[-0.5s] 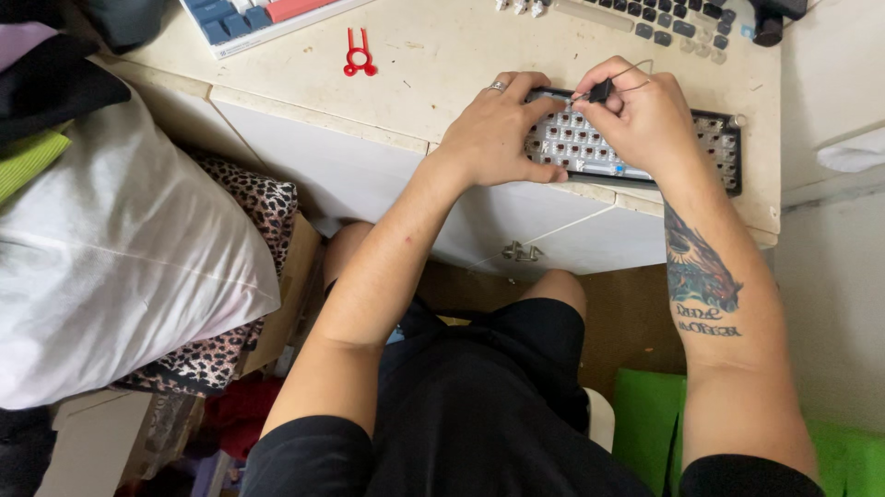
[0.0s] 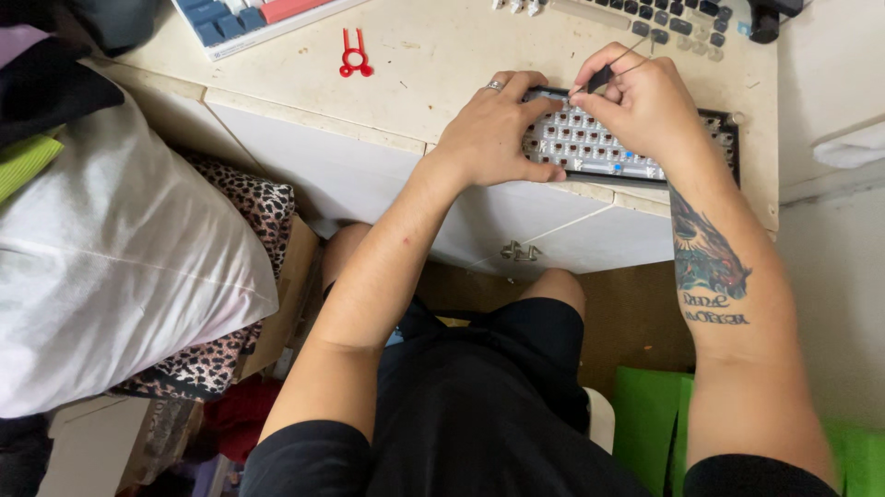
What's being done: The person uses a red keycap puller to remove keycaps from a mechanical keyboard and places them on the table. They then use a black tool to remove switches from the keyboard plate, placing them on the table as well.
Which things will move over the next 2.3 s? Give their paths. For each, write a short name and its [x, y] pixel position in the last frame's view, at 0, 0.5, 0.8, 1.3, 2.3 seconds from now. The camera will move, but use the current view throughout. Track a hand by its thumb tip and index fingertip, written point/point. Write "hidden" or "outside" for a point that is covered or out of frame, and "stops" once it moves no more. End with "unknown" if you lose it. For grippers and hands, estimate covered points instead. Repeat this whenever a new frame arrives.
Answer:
black switch puller tool: [600, 79] [599, 85] [598, 87] [667, 37] [663, 13]
small white keyboard switch: [567, 104] [565, 105] [565, 106] [599, 55] hidden
left hand: [554, 178]/[557, 104] [554, 180]/[556, 105] [553, 180]/[554, 106] [560, 156]/[556, 86] [558, 7]/outside
right hand: [574, 98]/[584, 86] [574, 102]/[585, 90] [573, 102]/[581, 93] [629, 51]/[657, 34] [634, 24]/[648, 18]

